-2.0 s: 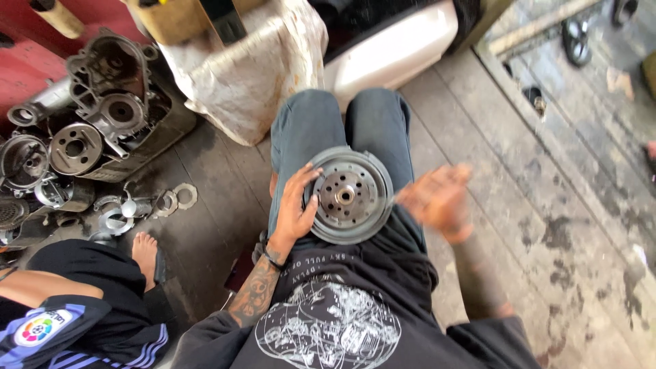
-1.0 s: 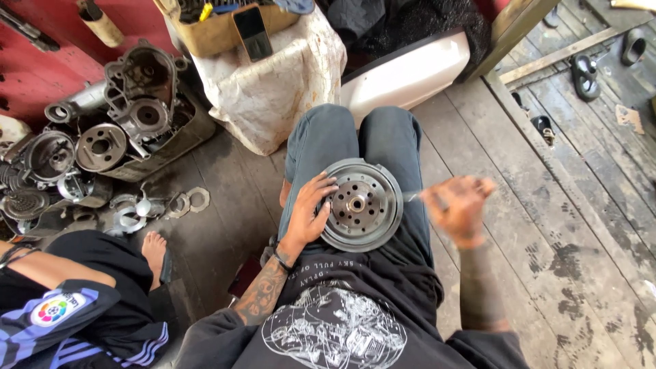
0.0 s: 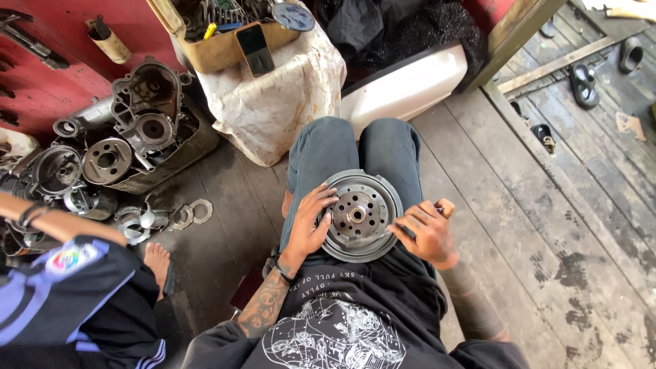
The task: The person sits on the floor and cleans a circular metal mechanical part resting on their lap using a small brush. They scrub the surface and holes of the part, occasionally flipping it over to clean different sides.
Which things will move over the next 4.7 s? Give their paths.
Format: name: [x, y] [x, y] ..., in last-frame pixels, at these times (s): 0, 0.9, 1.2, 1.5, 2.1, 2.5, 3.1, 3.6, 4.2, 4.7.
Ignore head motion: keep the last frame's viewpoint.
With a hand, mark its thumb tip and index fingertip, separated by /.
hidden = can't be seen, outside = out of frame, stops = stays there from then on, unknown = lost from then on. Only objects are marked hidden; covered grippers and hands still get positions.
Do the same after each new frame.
small thin brush: [385, 235] [396, 223] [398, 224] [408, 211] [415, 205] [399, 221] [392, 231] [413, 214] [404, 215] [411, 209]
right hand: [387, 225]/[397, 226] [402, 213]/[408, 223] [405, 212]/[414, 219] [415, 201]/[425, 209] [422, 196]/[432, 202] [403, 210]/[414, 219] [398, 220]/[407, 226] [423, 202]/[436, 212] [420, 200]/[426, 208] [419, 197]/[430, 206]

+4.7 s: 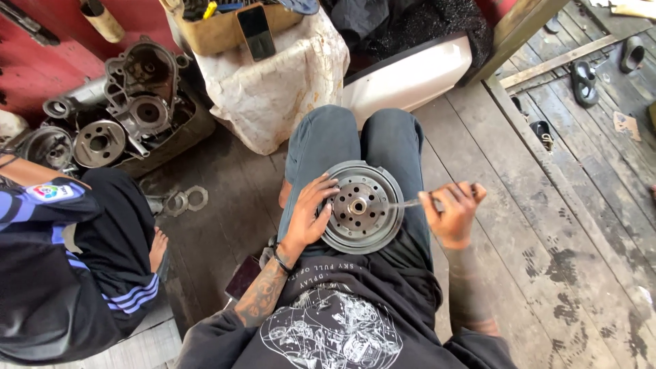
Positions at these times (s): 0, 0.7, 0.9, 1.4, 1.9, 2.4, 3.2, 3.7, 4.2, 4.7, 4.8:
small thin brush: [412, 203] [386, 225] [410, 205] [412, 206] [391, 225] [404, 217] [416, 204] [411, 207] [399, 221] [395, 224] [408, 213]
right hand: [421, 191]/[432, 201] [391, 210]/[407, 219] [419, 191]/[436, 208] [419, 190]/[436, 205] [397, 207]/[412, 223] [410, 198]/[423, 216] [432, 185]/[442, 206] [421, 189]/[433, 208] [406, 199]/[418, 218] [400, 202]/[414, 223] [419, 190]/[429, 212]

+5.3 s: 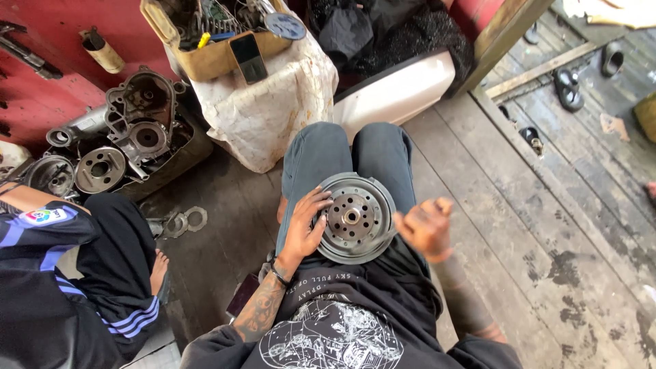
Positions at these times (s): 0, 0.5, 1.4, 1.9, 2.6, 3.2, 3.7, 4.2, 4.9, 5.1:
small thin brush: [391, 233] [391, 232] [392, 233] [390, 233] [406, 214] [410, 209] [393, 228] [389, 230] [398, 219] [383, 235]
right hand: [395, 211]/[410, 230] [397, 208]/[412, 229] [400, 210]/[413, 232] [400, 209]/[410, 232] [420, 192]/[426, 214] [424, 188]/[432, 212] [405, 201]/[411, 224] [397, 205]/[407, 226] [409, 196]/[419, 218] [386, 212]/[399, 230]

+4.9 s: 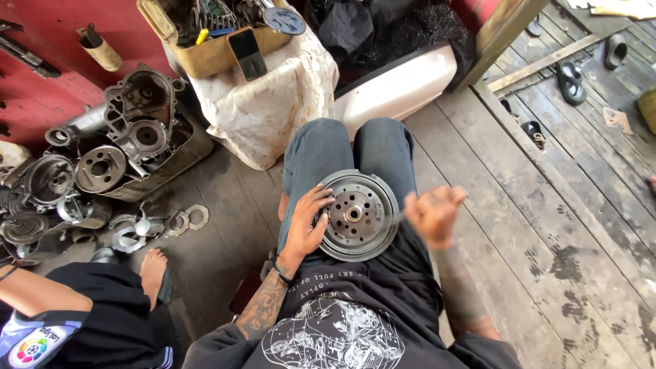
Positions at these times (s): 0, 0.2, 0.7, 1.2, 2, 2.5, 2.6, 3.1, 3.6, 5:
small thin brush: [400, 216] [384, 232] [402, 215] [408, 206] [386, 233] [397, 215] [382, 234] [401, 212] [404, 208] [380, 235]
right hand: [411, 193]/[421, 215] [388, 210]/[401, 227] [409, 195]/[419, 213] [424, 187]/[430, 207] [391, 210]/[405, 229] [409, 194]/[421, 212] [388, 212]/[400, 229] [407, 193]/[417, 211] [418, 188]/[425, 208] [385, 212]/[398, 229]

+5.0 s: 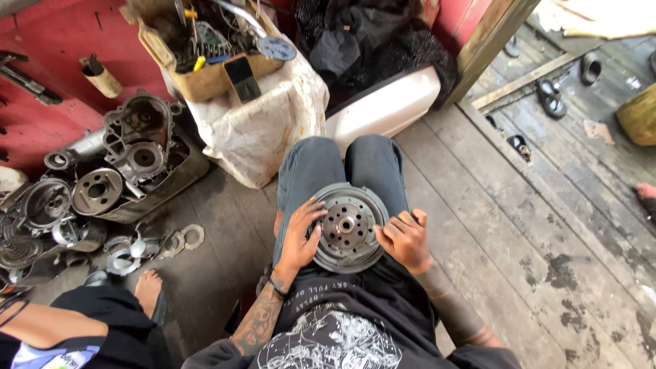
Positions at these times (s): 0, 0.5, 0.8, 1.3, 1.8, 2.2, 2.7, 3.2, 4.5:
small thin brush: [372, 246] [399, 219] [392, 219] [376, 243] [397, 218] [381, 240] [398, 215] [376, 240] [395, 219]
right hand: [376, 223]/[389, 239] [410, 200]/[419, 221] [403, 201]/[411, 221] [380, 221]/[392, 239] [408, 197]/[416, 218] [384, 218]/[398, 235] [412, 196]/[421, 215] [379, 219]/[393, 236] [405, 199]/[413, 218]

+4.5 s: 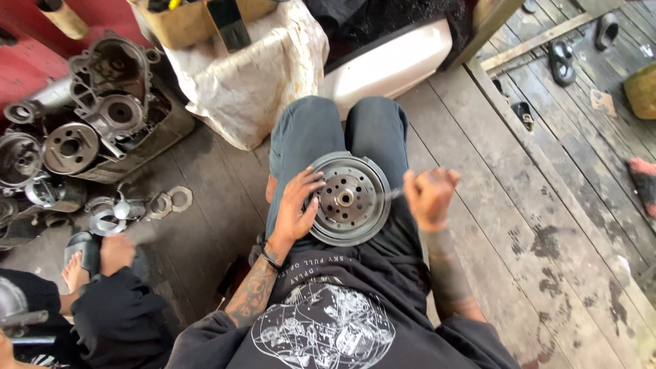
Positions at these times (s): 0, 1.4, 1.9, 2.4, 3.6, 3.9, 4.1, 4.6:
small thin brush: [397, 193] [381, 210] [408, 190] [444, 173] [393, 201] stops
left hand: [315, 197]/[325, 183] [315, 197]/[323, 189] [317, 195]/[322, 195] [306, 197]/[319, 196] [352, 207]/[352, 190] stops
right hand: [409, 172]/[416, 192] [388, 185]/[401, 206] [428, 167]/[433, 189] [470, 161]/[471, 182] [407, 226]/[398, 205] [413, 235]/[398, 212] [418, 227]/[401, 199] [415, 229]/[398, 204]

